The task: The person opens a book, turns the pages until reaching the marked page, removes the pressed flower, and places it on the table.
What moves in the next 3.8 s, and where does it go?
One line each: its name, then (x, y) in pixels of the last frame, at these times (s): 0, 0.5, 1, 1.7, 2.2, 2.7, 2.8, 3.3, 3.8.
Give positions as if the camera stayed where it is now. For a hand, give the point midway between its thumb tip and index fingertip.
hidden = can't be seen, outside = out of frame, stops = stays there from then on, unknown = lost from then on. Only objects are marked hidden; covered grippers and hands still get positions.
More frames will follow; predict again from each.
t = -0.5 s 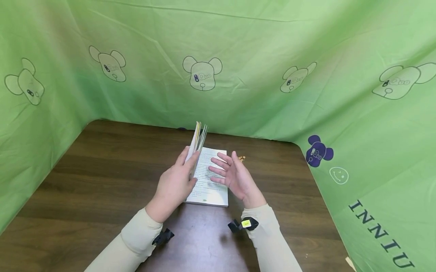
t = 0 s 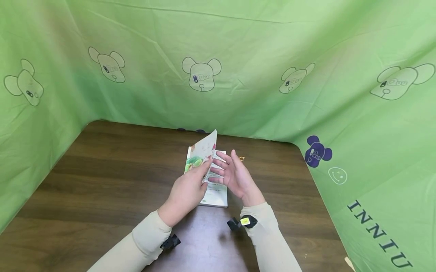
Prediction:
book with colorful illustrated cover: (204, 165) (206, 167) (206, 170) (207, 173) stops
left hand: (220, 172) (226, 185) (224, 191) (220, 196) (218, 195) (218, 196) (218, 197) (215, 197) (206, 197)
right hand: (235, 151) (236, 152) (236, 156) (237, 171) (235, 171) (229, 180) (229, 183) (230, 189) (231, 192)

